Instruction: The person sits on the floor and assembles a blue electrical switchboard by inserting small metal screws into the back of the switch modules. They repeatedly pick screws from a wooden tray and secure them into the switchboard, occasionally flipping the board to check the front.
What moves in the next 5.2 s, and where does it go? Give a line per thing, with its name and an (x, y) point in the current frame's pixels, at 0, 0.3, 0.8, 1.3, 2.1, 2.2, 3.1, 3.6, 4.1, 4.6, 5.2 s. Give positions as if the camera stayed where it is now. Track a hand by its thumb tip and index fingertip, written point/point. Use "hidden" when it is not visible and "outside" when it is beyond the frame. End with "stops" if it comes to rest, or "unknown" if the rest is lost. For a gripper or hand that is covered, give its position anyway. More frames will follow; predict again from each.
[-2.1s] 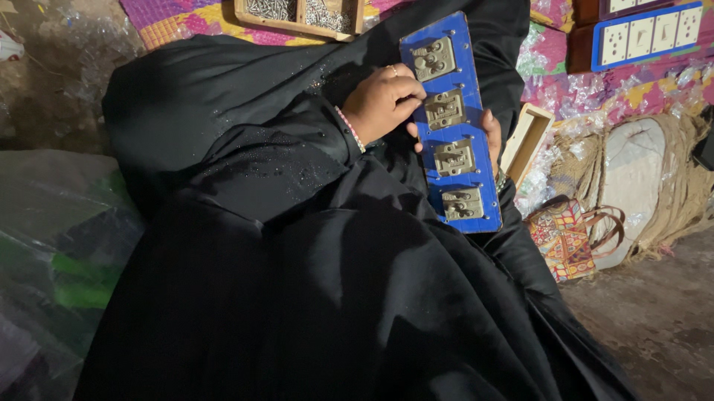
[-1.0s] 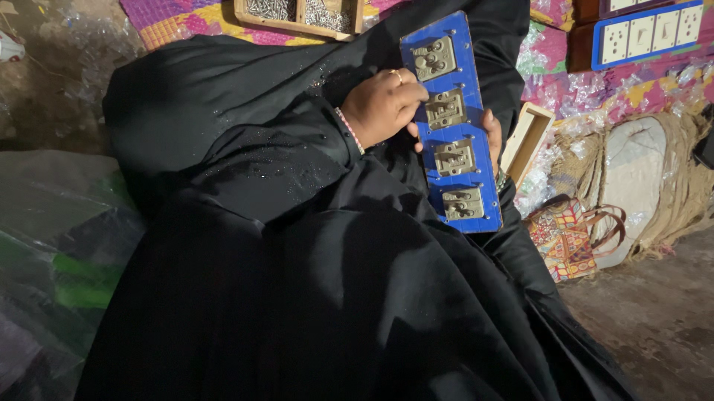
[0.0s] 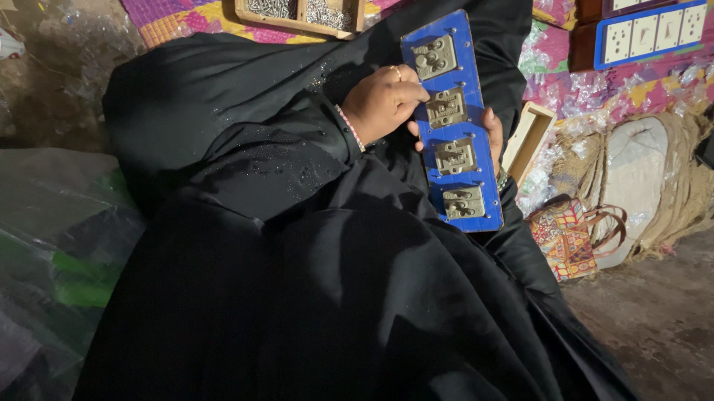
blue switchboard panel: (452, 123) (452, 123) (451, 123) (451, 123) (451, 123) (451, 124) (452, 122) (451, 121) (450, 121) (449, 121) (413, 121)
left hand: (419, 98)/(423, 96) (419, 100)/(420, 96) (417, 97)/(419, 87) (416, 99)/(415, 84) (416, 87)/(403, 80) (416, 86)/(405, 79) (414, 97)/(408, 81) (414, 95)/(408, 81) (414, 95)/(407, 82) (407, 87)/(403, 77) (397, 55)/(399, 22)
right hand: (494, 106)/(434, 97) (494, 106)/(433, 97) (493, 107)/(433, 97) (492, 108)/(432, 96) (490, 108)/(430, 95) (490, 108)/(429, 94) (493, 107)/(434, 92) (493, 107)/(434, 93) (492, 107)/(431, 93) (491, 104)/(431, 91) (402, 146)/(417, 89)

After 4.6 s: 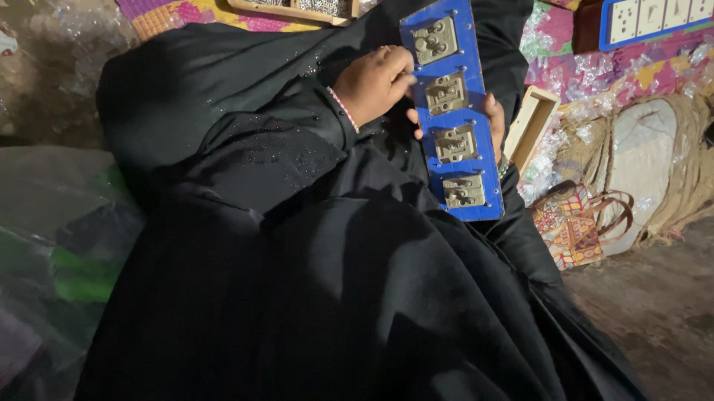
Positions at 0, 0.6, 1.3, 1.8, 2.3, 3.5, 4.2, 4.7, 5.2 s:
blue switchboard panel: (451, 110) (414, 111) (415, 113) (415, 114) (432, 66) (428, 61) (434, 59) (442, 57) (437, 67)
left hand: (407, 75)/(402, 65) (396, 42)/(398, 8) (389, 48)/outside (395, 46)/(407, 8) outside outside outside (340, 12)/(337, 17) (394, 79)/(398, 76)
right hand: (494, 91)/(432, 80) (402, 137)/(418, 78) (404, 180)/(438, 111) (407, 175)/(436, 106) (446, 129)/(423, 85) (477, 84)/(410, 76) (485, 86)/(417, 71) (487, 83)/(426, 61) (438, 138)/(450, 62)

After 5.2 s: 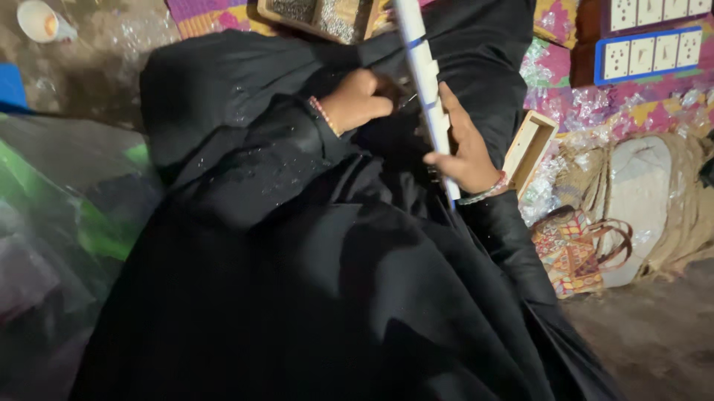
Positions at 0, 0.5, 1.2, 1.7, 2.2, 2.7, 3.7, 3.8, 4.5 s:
blue switchboard panel: (430, 95) (444, 117) (560, 137) (533, 154) (523, 166) (513, 169) (527, 167) (546, 163) (539, 163)
left hand: (392, 105)/(397, 102) (390, 151)/(390, 151) (394, 93)/(398, 94) (427, 91)/(424, 85) (408, 47)/(406, 38) (515, 148)/(510, 143) (460, 39)/(456, 37) (438, 55)/(433, 53) (418, 60)/(418, 58)
right hand: (429, 159)/(443, 92) (430, 175)/(485, 99) (516, 180)/(575, 147) (506, 201)/(547, 168) (505, 213)/(542, 178) (502, 219)/(528, 182) (508, 215)/(548, 180) (519, 210)/(564, 177) (516, 211)/(560, 181)

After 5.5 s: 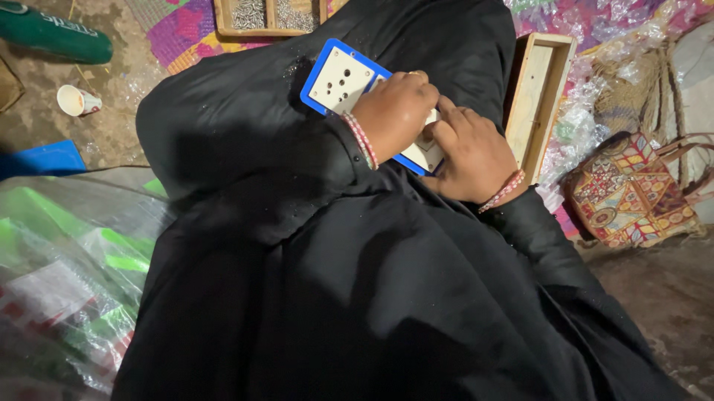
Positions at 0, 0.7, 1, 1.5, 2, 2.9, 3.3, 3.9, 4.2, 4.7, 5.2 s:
blue switchboard panel: (406, 121) (404, 92) (380, 84) (367, 74) (365, 51) (369, 29) (370, 28) (369, 27) (368, 23) stops
left hand: (425, 112)/(426, 101) (364, 87)/(351, 94) (365, 100)/(365, 96) (357, 86)/(349, 91) (279, 44)/(285, 36) (310, 2)/(311, 2) unknown
right hand: (424, 174)/(434, 129) (403, 155)/(426, 83) (372, 147)/(403, 57) (362, 132)/(383, 48) (369, 88)/(363, 52) (394, 47)/(366, 46) (397, 42)/(365, 40) (399, 37)/(363, 41) (398, 36)/(363, 39) (406, 33)/(371, 38) (407, 27)/(370, 34)

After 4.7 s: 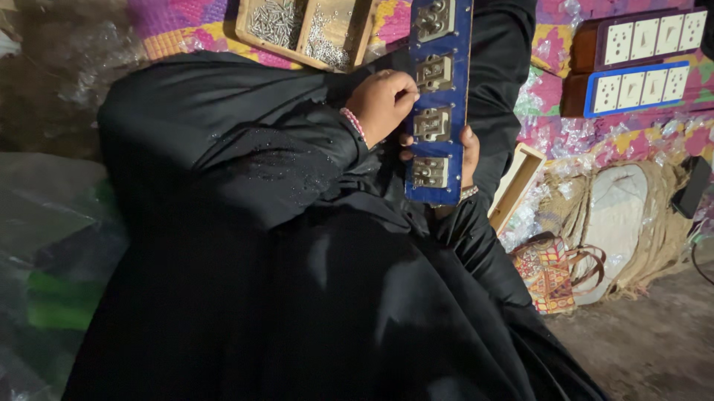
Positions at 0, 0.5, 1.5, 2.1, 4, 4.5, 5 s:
blue switchboard panel: (437, 97) (440, 96) (442, 96) (442, 95) (441, 90) (438, 83) (437, 81)
left hand: (416, 93)/(411, 93) (416, 95)/(419, 91) (415, 91)/(409, 79) (415, 90)/(410, 79) (399, 71)/(399, 62) unknown

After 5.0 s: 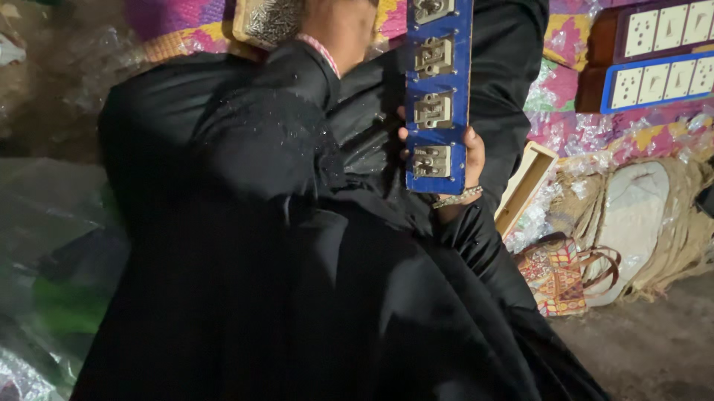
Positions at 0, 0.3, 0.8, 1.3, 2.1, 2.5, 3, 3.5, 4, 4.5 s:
left hand: (370, 13)/(368, 12) (406, 91)/(404, 90) (408, 89)/(404, 90) (409, 90)/(405, 93) (412, 94)/(416, 90) (414, 92)/(418, 91) (416, 94)/(416, 83) (412, 87)/(412, 77) stops

